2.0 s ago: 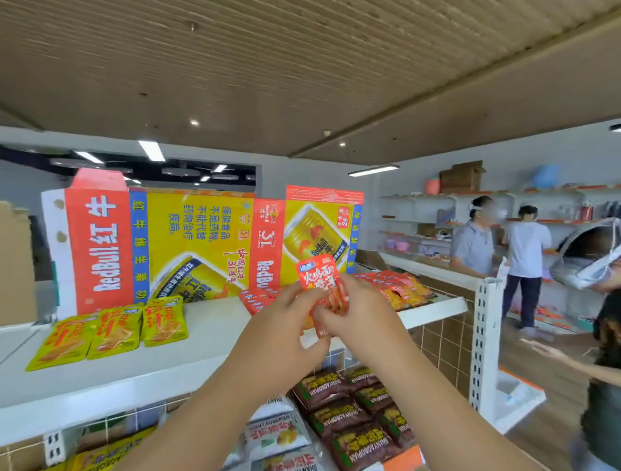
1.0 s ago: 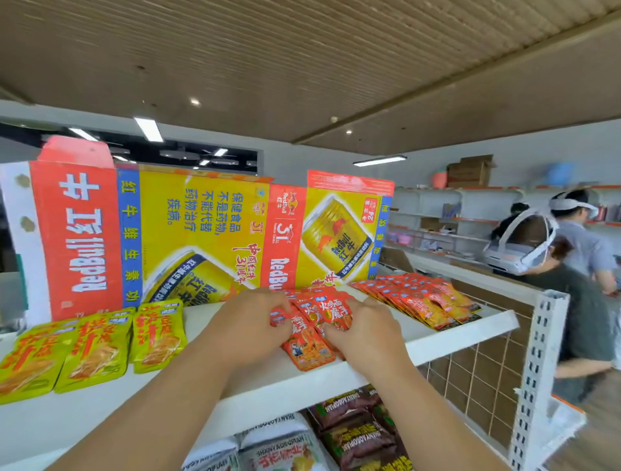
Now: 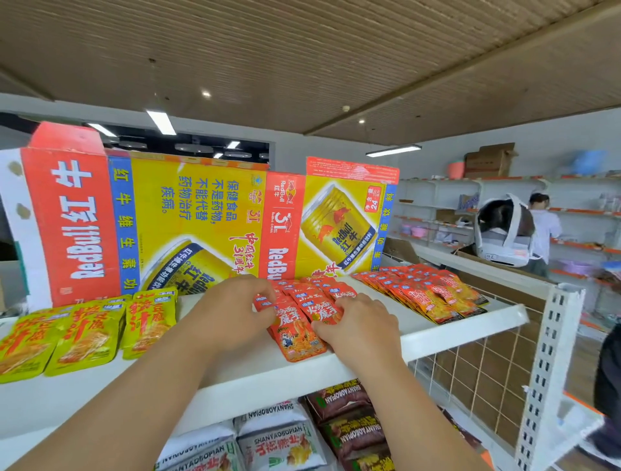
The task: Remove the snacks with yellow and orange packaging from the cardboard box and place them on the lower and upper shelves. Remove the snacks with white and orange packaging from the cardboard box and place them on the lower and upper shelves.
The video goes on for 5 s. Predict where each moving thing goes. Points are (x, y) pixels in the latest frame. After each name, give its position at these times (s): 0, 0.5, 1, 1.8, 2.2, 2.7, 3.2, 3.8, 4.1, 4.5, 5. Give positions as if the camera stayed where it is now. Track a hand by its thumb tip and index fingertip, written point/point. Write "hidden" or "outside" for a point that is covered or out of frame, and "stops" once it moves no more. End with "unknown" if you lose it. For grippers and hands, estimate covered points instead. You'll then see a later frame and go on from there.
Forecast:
red-orange konjac snack packet: (323, 313) (324, 313) (327, 317) (349, 311) stops
left hand: (273, 305)/(275, 299) (280, 311)/(284, 304) (284, 325)/(287, 316) (152, 354)/(156, 311) unknown
right hand: (313, 319)/(336, 299) (312, 314)/(336, 296) (315, 315)/(336, 294) (253, 304)/(258, 278) outside unknown

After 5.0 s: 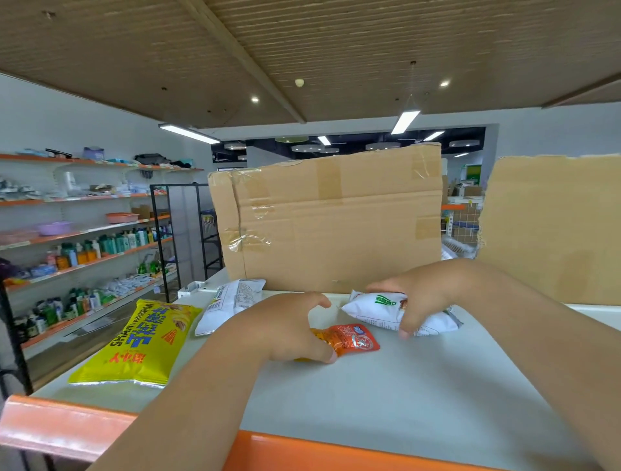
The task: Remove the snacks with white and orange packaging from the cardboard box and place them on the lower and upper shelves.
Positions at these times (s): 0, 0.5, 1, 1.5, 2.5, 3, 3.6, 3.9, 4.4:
small orange snack packet: (340, 341) (336, 340) (336, 337) (337, 338) (334, 350) (400, 348) outside hidden hidden
white yam chip bag: (398, 314) (400, 345) (422, 319) (423, 317) (436, 326) (512, 342) hidden hidden hidden
left hand: (337, 354)/(332, 298) (337, 350)/(332, 320) (335, 350)/(332, 324) (336, 349)/(335, 323) (356, 350)/(348, 329) (414, 356)/(408, 320) outside unknown
right hand: (404, 337)/(365, 294) (417, 324)/(377, 297) (424, 326)/(440, 309) (438, 327)/(409, 305) (433, 351)/(416, 316) (514, 362)/(497, 335) unknown

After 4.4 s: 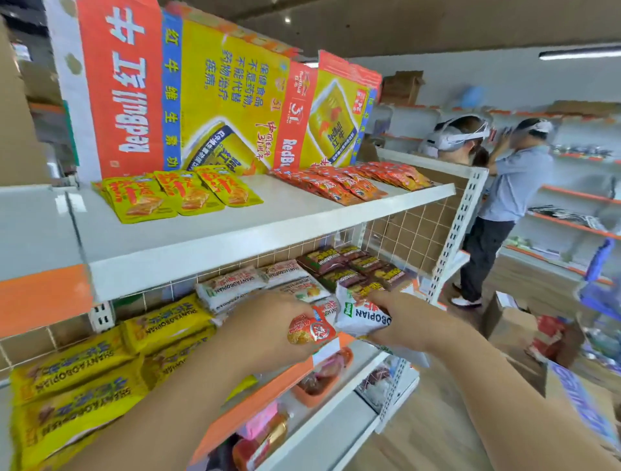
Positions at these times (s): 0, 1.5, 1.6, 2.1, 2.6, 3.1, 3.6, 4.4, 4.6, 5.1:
small orange snack packet: (307, 329) (296, 326) (297, 326) (296, 327) (297, 327) (304, 316) (331, 298) (411, 242) (440, 212) (444, 168)
white yam chip bag: (376, 320) (328, 298) (329, 298) (329, 298) (330, 299) (341, 291) (362, 290) (362, 290) (362, 290) hidden
left hand: (320, 343)/(317, 311) (307, 334)/(291, 320) (306, 333)/(291, 319) (305, 334)/(289, 319) (306, 334)/(288, 319) (316, 321)/(295, 306) (336, 315)/(329, 289) (395, 244)/(383, 221) (406, 217)/(399, 197) (419, 185)/(411, 173)
right hand: (369, 334)/(363, 304) (321, 322)/(299, 298) (321, 326)/(299, 303) (323, 326)/(303, 309) (324, 325)/(303, 309) (329, 305)/(320, 306) (340, 309)/(330, 301) (402, 258)/(408, 228) (430, 224)/(438, 198) (438, 175)/(444, 158)

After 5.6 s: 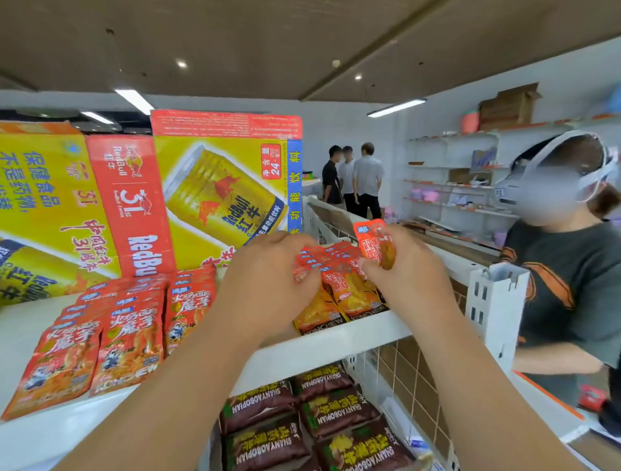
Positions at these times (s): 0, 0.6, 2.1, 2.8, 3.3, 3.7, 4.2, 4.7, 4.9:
small orange snack packet: (376, 249) (377, 271) (376, 273) (375, 274) (376, 275) (380, 276) (380, 276) hidden hidden
left hand: (313, 271)/(314, 247) (329, 294)/(328, 283) (331, 305)/(340, 286) (331, 306)/(340, 286) (331, 302)/(341, 287) (330, 293)/(331, 268) (58, 327)/(53, 237) unknown
right hand: (360, 259)/(378, 228) (366, 268)/(377, 256) (364, 275)/(375, 257) (364, 279)/(372, 256) (364, 276)/(373, 258) (362, 268)/(365, 254) (142, 269)/(152, 211) unknown

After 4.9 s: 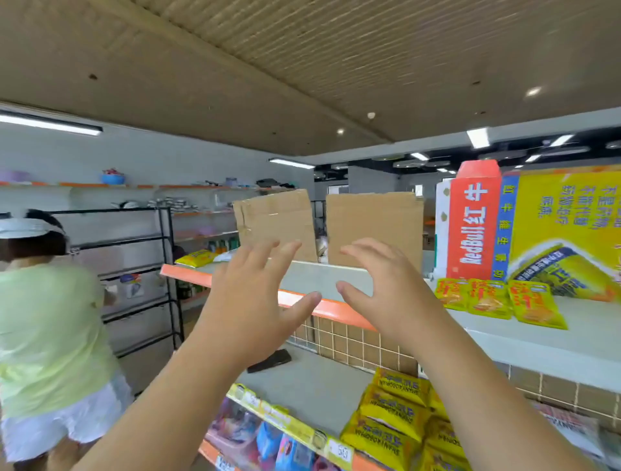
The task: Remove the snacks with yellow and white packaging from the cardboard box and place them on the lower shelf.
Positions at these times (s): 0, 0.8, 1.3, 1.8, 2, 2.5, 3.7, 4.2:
white yam chip bag: (226, 256) (226, 256) (226, 256) (226, 256) (224, 252) (244, 257) (250, 266) (264, 259)
yellow yam chip bag: (197, 258) (197, 258) (197, 258) (198, 254) (199, 253) (210, 254) (234, 261) (236, 262)
left hand: (317, 292)/(299, 243) (251, 267)/(245, 240) (238, 246)/(235, 227) (214, 243)/(213, 227) (206, 252)/(206, 239) (209, 261)/(222, 253) (242, 252)/(245, 256) (242, 252)/(243, 257)
right hand: (339, 283)/(340, 250) (255, 258)/(254, 245) (244, 238)/(241, 234) (234, 244)/(236, 241) (226, 247)/(229, 245) (227, 257)/(236, 255) (243, 253)/(251, 250) (255, 254)/(260, 250)

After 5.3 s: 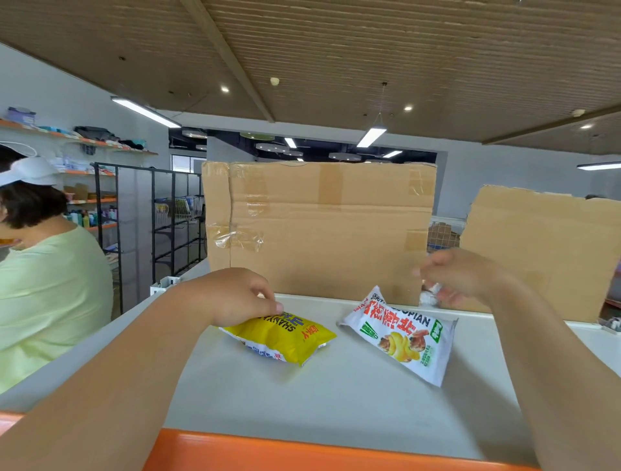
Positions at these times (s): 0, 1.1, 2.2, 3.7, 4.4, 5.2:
white yam chip bag: (401, 334) (381, 323) outside outside outside outside
yellow yam chip bag: (278, 335) (278, 340) outside outside outside outside
left hand: (284, 303)/(278, 304) (287, 318)/(286, 319) outside outside outside outside
right hand: (412, 273)/(417, 278) (351, 315)/(345, 289) outside outside outside outside

